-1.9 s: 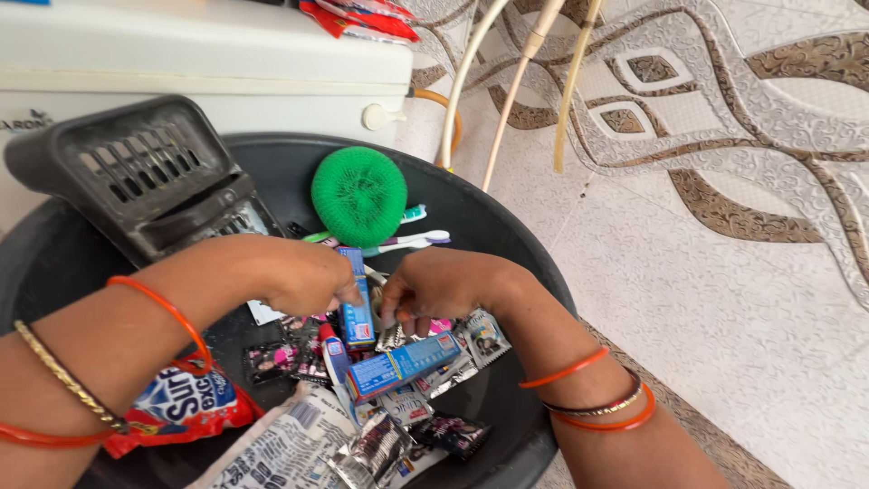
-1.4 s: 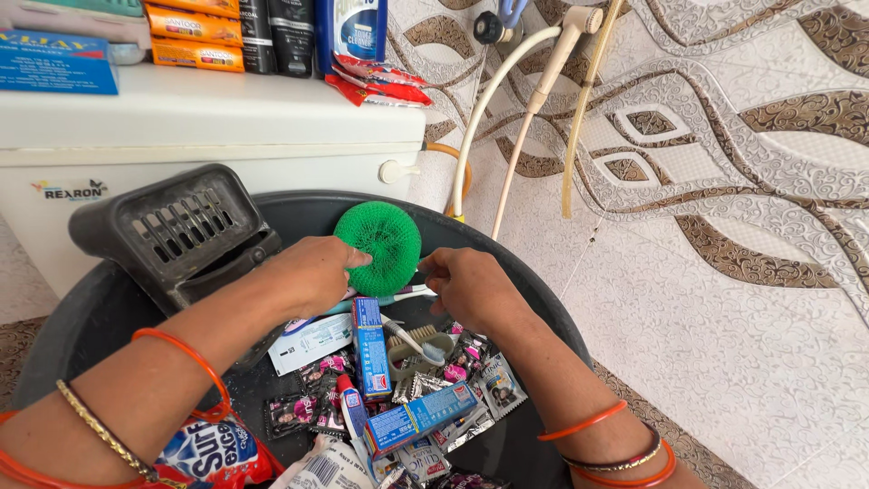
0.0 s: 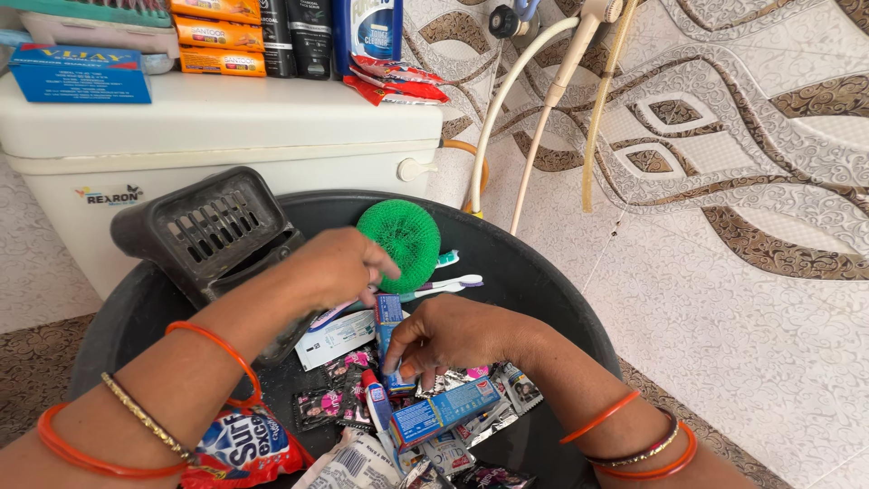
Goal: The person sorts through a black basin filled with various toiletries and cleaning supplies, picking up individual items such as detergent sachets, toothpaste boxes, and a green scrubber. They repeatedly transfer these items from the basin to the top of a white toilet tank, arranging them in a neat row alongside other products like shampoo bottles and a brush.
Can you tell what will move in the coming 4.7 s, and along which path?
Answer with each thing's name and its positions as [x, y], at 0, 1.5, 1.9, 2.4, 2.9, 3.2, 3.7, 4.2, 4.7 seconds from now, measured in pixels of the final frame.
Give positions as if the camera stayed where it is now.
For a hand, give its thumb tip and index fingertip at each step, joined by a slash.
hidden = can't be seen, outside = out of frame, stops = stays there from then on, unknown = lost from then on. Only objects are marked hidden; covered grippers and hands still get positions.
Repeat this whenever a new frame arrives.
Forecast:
red Surf Excel detergent sachet with white back: [348, 466] [348, 421] [379, 345] [387, 296] [375, 298] [381, 300] [397, 278] [397, 275] [392, 293]
left hand: [367, 274]/[392, 271] [356, 256]/[383, 255] [355, 256]/[378, 250] [385, 244]/[380, 249] [364, 262]/[362, 258] [369, 264]/[367, 259] [363, 251]/[355, 250] [356, 239]/[340, 240] [346, 236]/[344, 241]
right hand: [406, 374]/[389, 373] [346, 398]/[349, 389] [370, 319]/[379, 316] [392, 277]/[405, 282] [384, 284]/[405, 272] [386, 259]/[398, 261] [407, 228]/[420, 242] [412, 223]/[425, 244] [378, 252]/[391, 263]

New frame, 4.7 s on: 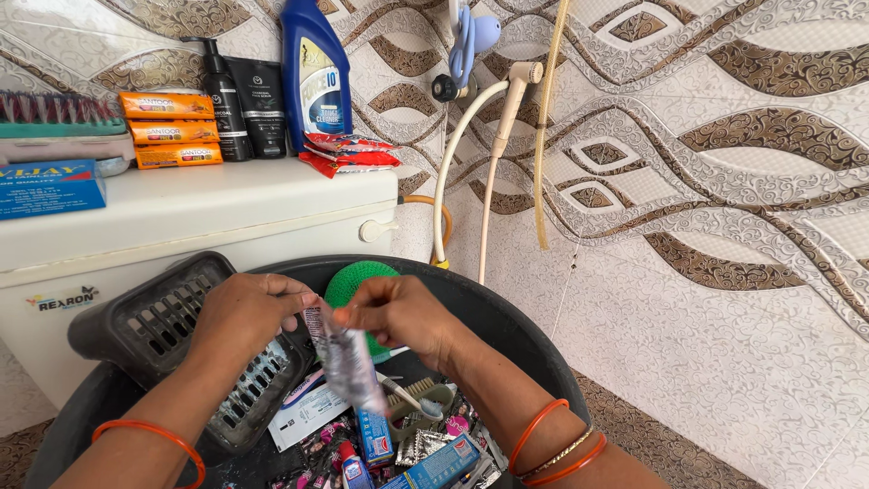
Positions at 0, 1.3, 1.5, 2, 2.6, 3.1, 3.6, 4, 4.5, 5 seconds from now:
red Surf Excel detergent sachet with white back: [345, 356] [353, 384] [347, 389] [351, 359] [310, 337] [301, 311] [310, 304] [317, 308] [310, 308] [309, 310]
left hand: [308, 300]/[307, 304] [348, 315]/[346, 327] [346, 315]/[349, 323] [354, 314]/[348, 296] [323, 285]/[315, 279] [296, 260]/[284, 262] [277, 253]/[280, 259] [288, 256]/[290, 261] [272, 253]/[275, 256] [273, 251]/[275, 251]
right hand: [336, 315]/[351, 322] [349, 325]/[341, 301] [348, 325]/[342, 307] [359, 303]/[361, 286] [345, 307]/[349, 299] [345, 329]/[354, 325] [370, 291]/[371, 297] [376, 284]/[378, 290] [371, 290]/[383, 299] [374, 301]/[381, 307]

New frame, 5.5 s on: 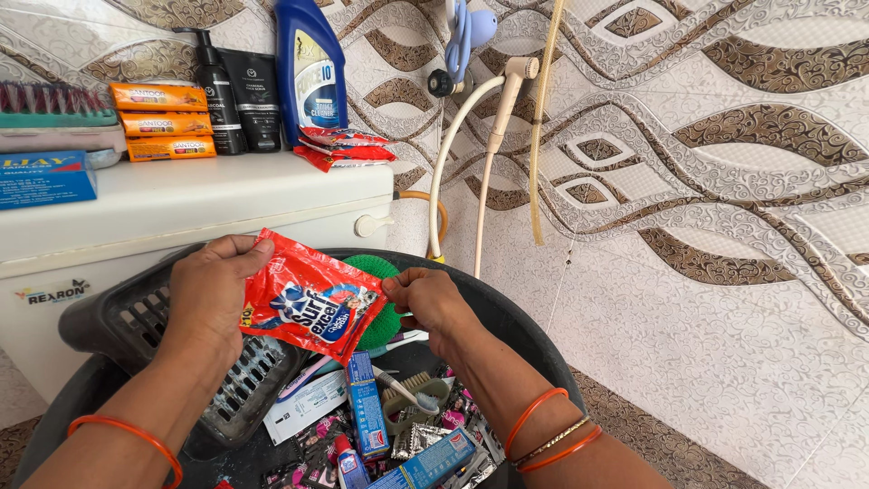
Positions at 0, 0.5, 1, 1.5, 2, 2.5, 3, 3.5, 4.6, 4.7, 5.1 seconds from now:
red Surf Excel detergent sachet with white back: [310, 300] [311, 304] [308, 289] [348, 263] [346, 262] [338, 280] [335, 270] [333, 274] [336, 294] [338, 295] [326, 289]
left hand: [268, 244]/[270, 241] [273, 246]/[281, 245] [248, 258]/[262, 258] [309, 289]/[320, 284] [313, 268]/[324, 269] [317, 268]/[325, 275] [321, 273]/[333, 273] [320, 274]/[324, 272] [292, 261]/[327, 275] [303, 267]/[331, 282] [272, 267]/[301, 277]
right hand: [383, 279]/[387, 295] [377, 280]/[373, 297] [355, 289]/[346, 298] [388, 249]/[388, 263] [391, 241]/[391, 255] [384, 261]/[386, 276] [378, 245]/[377, 243] [388, 246]/[383, 263] [384, 259]/[377, 275] stops

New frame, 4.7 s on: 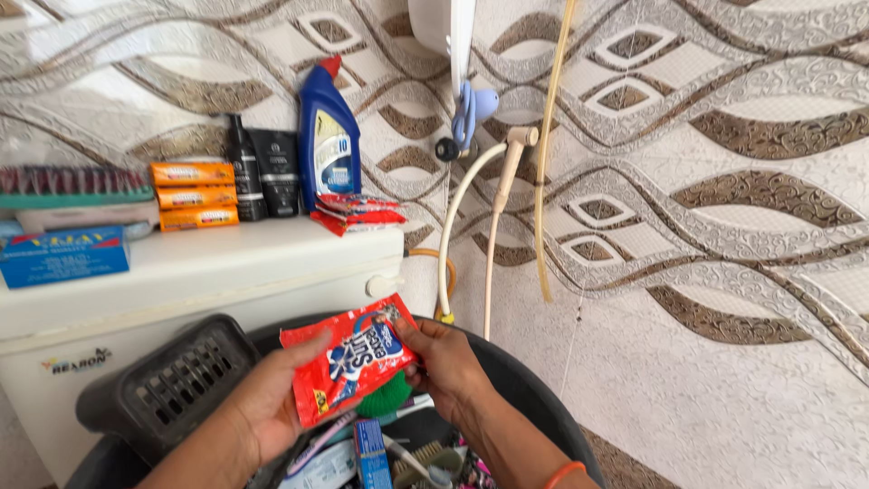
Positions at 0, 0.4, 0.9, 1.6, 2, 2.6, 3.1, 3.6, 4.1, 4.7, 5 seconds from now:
left hand: [318, 330]/[345, 343] [288, 329]/[315, 337] [272, 327]/[304, 333] [274, 331]/[308, 340] [267, 331]/[312, 338] [268, 327]/[304, 343] [289, 344]/[334, 357] [303, 352]/[350, 371] [276, 338]/[317, 346] [331, 343]/[341, 349] [321, 333]/[337, 336]
right hand: [399, 320]/[391, 338] [394, 323]/[386, 335] [388, 333]/[383, 339] [397, 342]/[392, 342] [403, 336]/[399, 346] [411, 332]/[409, 338] [407, 311]/[405, 325] [411, 305]/[411, 319] [412, 315]/[407, 334] [400, 317]/[392, 336] [380, 324]/[379, 343]

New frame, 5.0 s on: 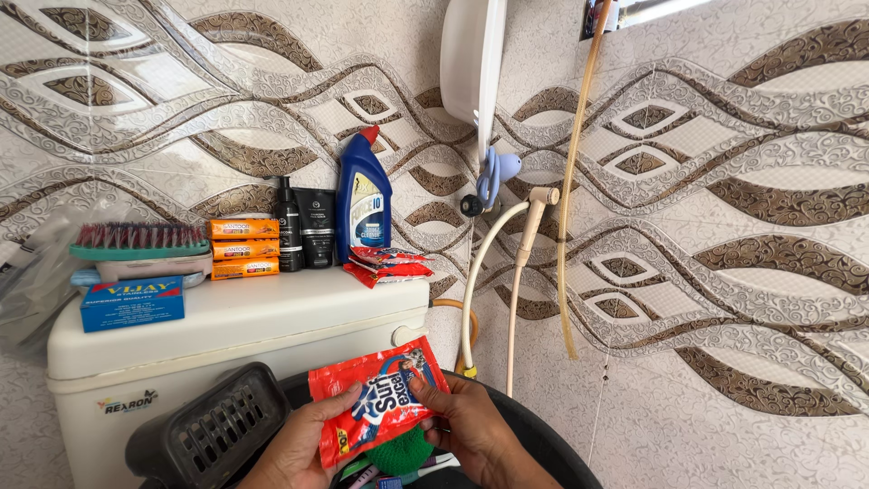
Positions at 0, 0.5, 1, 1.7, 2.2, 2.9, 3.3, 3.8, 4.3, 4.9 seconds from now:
red Surf Excel detergent sachet with white back: [379, 397] [380, 380] [385, 328] [385, 270] [387, 263] [388, 256] [393, 259] [400, 256] [383, 253] [387, 257]
left hand: [354, 385]/[368, 388] [323, 357]/[352, 366] [357, 326]/[370, 329] [356, 281]/[361, 264] [368, 300]/[359, 258] [351, 306]/[358, 273] [375, 300]/[360, 259] [378, 305]/[359, 255] [375, 301]/[363, 242] [340, 278]/[361, 248]
right hand: [413, 379]/[410, 398] [419, 361]/[420, 376] [434, 312]/[430, 323] [433, 276]/[429, 273] [420, 267]/[423, 255] [417, 260]/[419, 253] [428, 277]/[431, 263] [408, 289]/[405, 267] [396, 278]/[398, 252] [410, 289]/[405, 256]

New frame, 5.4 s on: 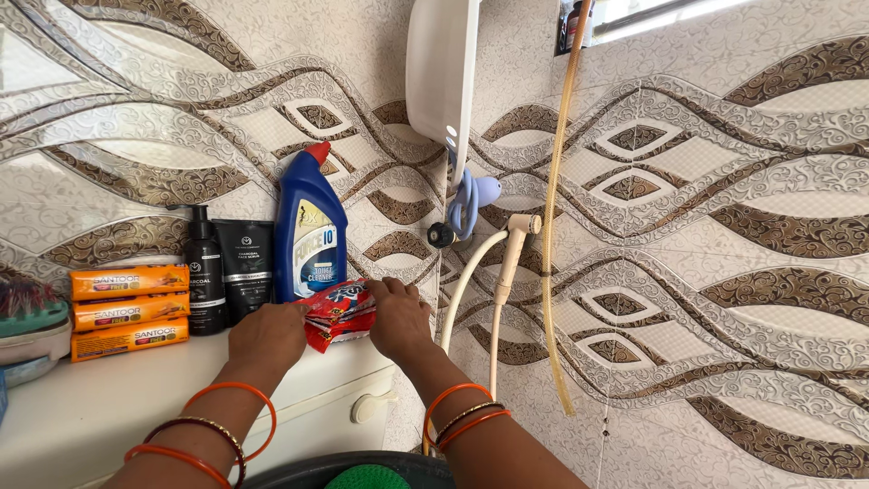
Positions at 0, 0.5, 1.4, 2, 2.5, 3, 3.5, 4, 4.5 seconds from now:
left hand: [296, 316]/[299, 316] [296, 317]/[299, 316] [294, 320]/[301, 295] [293, 318]/[288, 287] [292, 344]/[287, 304] [326, 416]/[321, 374] outside/[352, 463] outside outside
right hand: [383, 328]/[368, 282] [368, 316]/[349, 282] [370, 322]/[345, 273] [432, 363]/[394, 319] [417, 465]/[381, 424] outside outside outside outside

